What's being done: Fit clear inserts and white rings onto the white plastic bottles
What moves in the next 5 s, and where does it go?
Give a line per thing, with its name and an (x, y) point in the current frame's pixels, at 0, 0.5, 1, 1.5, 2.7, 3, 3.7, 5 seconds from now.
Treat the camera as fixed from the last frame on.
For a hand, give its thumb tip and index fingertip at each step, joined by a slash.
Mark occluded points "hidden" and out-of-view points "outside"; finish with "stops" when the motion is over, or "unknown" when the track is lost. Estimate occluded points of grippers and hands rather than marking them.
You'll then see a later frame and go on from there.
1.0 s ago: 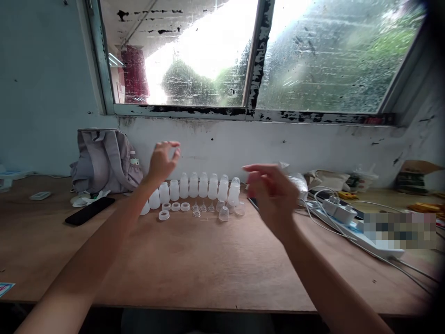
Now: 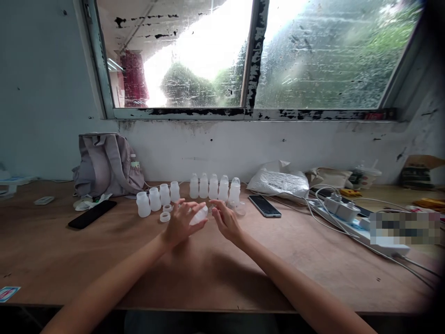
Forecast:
white plastic bottle: (198, 217) (207, 228) (209, 238) (196, 238) (199, 248) (186, 235) (187, 241) (187, 219)
clear dome cap: (208, 211) (216, 218) (222, 208) (239, 205) stops
white screw ring: hidden hidden (217, 219) (204, 221) (209, 231) (198, 216) (200, 225) (209, 216)
clear silicone nipple: hidden hidden hidden (208, 213) (214, 224) (203, 208) (206, 219) (214, 216)
left hand: (203, 219)/(203, 204) (212, 238)/(207, 224) (219, 239)/(218, 234) (203, 226)/(209, 230) (209, 240)/(212, 242) (193, 223)/(202, 230) (197, 234)/(201, 239) (188, 220)/(189, 205)
right hand: (214, 210)/(210, 204) (215, 209)/(219, 220) (221, 205)/(230, 214) (237, 201)/(243, 206) (206, 220)/(212, 227) (207, 218)/(209, 212) (210, 212)/(214, 220) (215, 209)/(213, 210)

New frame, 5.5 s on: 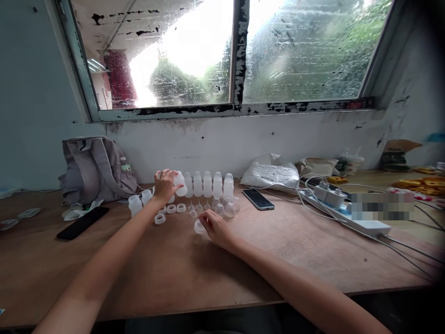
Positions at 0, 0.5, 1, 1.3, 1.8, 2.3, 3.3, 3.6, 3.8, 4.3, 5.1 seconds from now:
white plastic bottle: (188, 186) (188, 186) (188, 186) (188, 186) (188, 186) (188, 186) (188, 186) (188, 186) (187, 188) (185, 189) (189, 219)
clear dome cap: (188, 175) (188, 175) (188, 175) (188, 175) (188, 175) (188, 175) (188, 175) (188, 175) (186, 176) (196, 181) (208, 204)
white screw ring: (200, 226) (198, 232) (198, 232) (196, 228) (178, 223) (172, 219) stops
clear silicone nipple: (204, 224) (202, 230) (201, 229) (199, 227) (204, 219) (202, 215) stops
left hand: (183, 184)/(179, 176) (181, 189)/(181, 183) (187, 202)/(191, 199) (199, 232)/(200, 224) (184, 225)/(178, 221) (176, 219)/(175, 207) (176, 219)/(173, 208) (176, 219)/(174, 208) (177, 219)/(174, 208) (183, 216)/(174, 198) (183, 210)/(193, 224)
right hand: (203, 219)/(200, 221) (198, 232)/(197, 227) (199, 227)/(198, 228) (202, 226)/(199, 227) (208, 220)/(204, 217) (206, 216)/(204, 214) (202, 214)/(203, 212) (192, 186)/(192, 176) (188, 180)/(187, 170) (194, 185)/(195, 177) (214, 200)/(210, 194)

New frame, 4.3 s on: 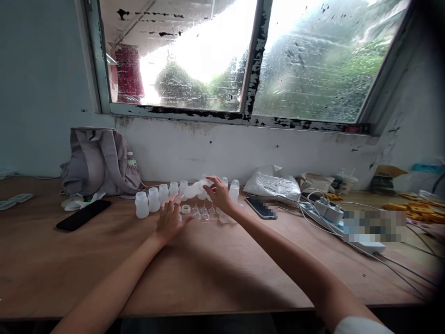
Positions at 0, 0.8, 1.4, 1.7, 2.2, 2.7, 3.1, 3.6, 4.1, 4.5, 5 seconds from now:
white plastic bottle: (194, 190) (197, 220) (194, 213) (198, 215) (205, 227) (193, 214) (191, 212) (205, 222) (201, 224) (200, 221) (198, 216)
clear dome cap: (207, 183) (220, 207) (243, 210) (245, 216) stops
white screw ring: hidden (211, 210) (203, 202) (210, 208) (218, 222) (205, 200) (200, 198) (218, 216) (214, 217) (218, 209) (214, 214)
clear silicone nipple: hidden (217, 208) (208, 197) (216, 205) (223, 222) (210, 194) (204, 193) (223, 215) (220, 215) (222, 210) (219, 215)
left hand: (192, 217)/(184, 198) (193, 211)/(202, 226) (194, 214)/(195, 210) (200, 222)/(197, 209) (211, 234)/(207, 227) (188, 206)/(199, 216) (186, 206)/(193, 212) (205, 229)/(205, 215) (201, 228)/(200, 222) (203, 229)/(200, 220) (201, 213)/(201, 206)
right hand: (205, 187)/(206, 179) (227, 204)/(222, 198) (244, 216)/(246, 207) (231, 206)/(231, 204) (218, 211)/(221, 218) (233, 206)/(231, 194) (256, 208)/(258, 206) (224, 211)/(224, 215) (220, 217)/(216, 211) (226, 213)/(220, 207) (222, 218)/(216, 212)

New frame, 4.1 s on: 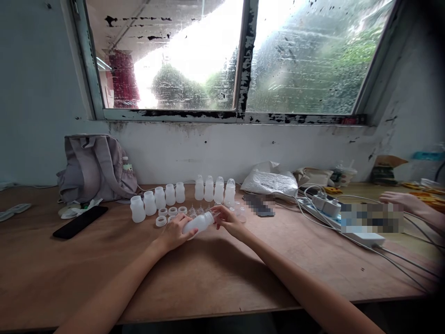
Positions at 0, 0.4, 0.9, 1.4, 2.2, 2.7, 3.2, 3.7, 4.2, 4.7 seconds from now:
white plastic bottle: (196, 225) (196, 222) (192, 217) (190, 188) (190, 187) (191, 190) stops
white screw ring: (209, 218) (212, 209) (209, 214) (196, 232) (199, 231) (199, 232) (198, 233) (198, 231) (198, 232) (201, 233)
clear silicone nipple: (214, 215) (216, 210) (214, 215) (201, 231) (205, 228) (204, 228) (203, 228) (203, 227) (204, 227) (205, 231)
left hand: (196, 229)/(195, 223) (198, 231)/(196, 221) (195, 215)/(195, 208) (192, 185)/(191, 182) (190, 178)/(188, 176) (195, 184)/(192, 184) (191, 180)/(190, 181) (191, 184)/(189, 184) (196, 177)/(192, 179) (203, 234)/(204, 231)
right hand: (214, 217)/(211, 212) (220, 214)/(214, 208) (216, 219)/(211, 213) (203, 235)/(197, 229) (207, 235)/(200, 228) unknown

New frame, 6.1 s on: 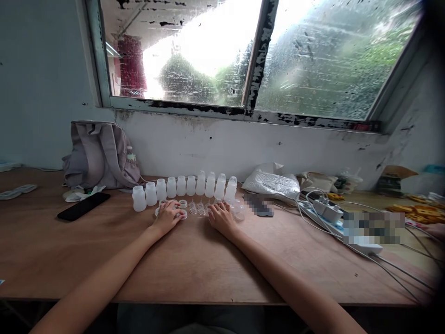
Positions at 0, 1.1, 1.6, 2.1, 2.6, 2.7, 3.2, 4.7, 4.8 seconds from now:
white plastic bottle: (201, 185) (201, 185) (200, 186) (196, 224) (178, 217) (172, 209) (190, 218) (187, 230) (188, 230)
clear dome cap: (202, 173) (202, 173) (201, 173) (217, 216) (241, 201) (235, 205) (221, 223) stops
white screw ring with clear nipple: hidden hidden hidden (211, 217) (192, 211) (185, 201) (204, 210) (207, 219) (207, 217)
left hand: (184, 215)/(183, 215) (184, 216)/(185, 209) (186, 214)/(188, 208) (197, 233)/(199, 212) (180, 224)/(184, 206) (175, 216)/(176, 199) (191, 226)/(192, 207) (190, 222)/(198, 225) (190, 221)/(198, 224)
right hand: (211, 213)/(208, 209) (210, 200)/(209, 192) (199, 177)/(199, 173) (216, 210)/(214, 211) (240, 192)/(241, 201) (233, 200)/(237, 199) (218, 214)/(216, 205) (217, 211)/(220, 217) (217, 210)/(220, 216)

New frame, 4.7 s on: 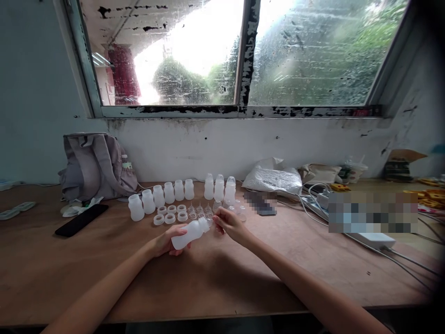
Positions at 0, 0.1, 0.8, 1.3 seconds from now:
white plastic bottle: (186, 237) (187, 235) (193, 208) (191, 204)
white screw ring with clear nipple: (204, 225) (204, 223) (208, 198) (202, 198)
left hand: (186, 229)/(196, 231) (187, 228)/(196, 231) (194, 204)/(200, 208) (186, 200)/(196, 208)
right hand: (214, 216)/(218, 221) (214, 214)/(217, 220) (214, 196)/(210, 191) (207, 189)/(213, 198)

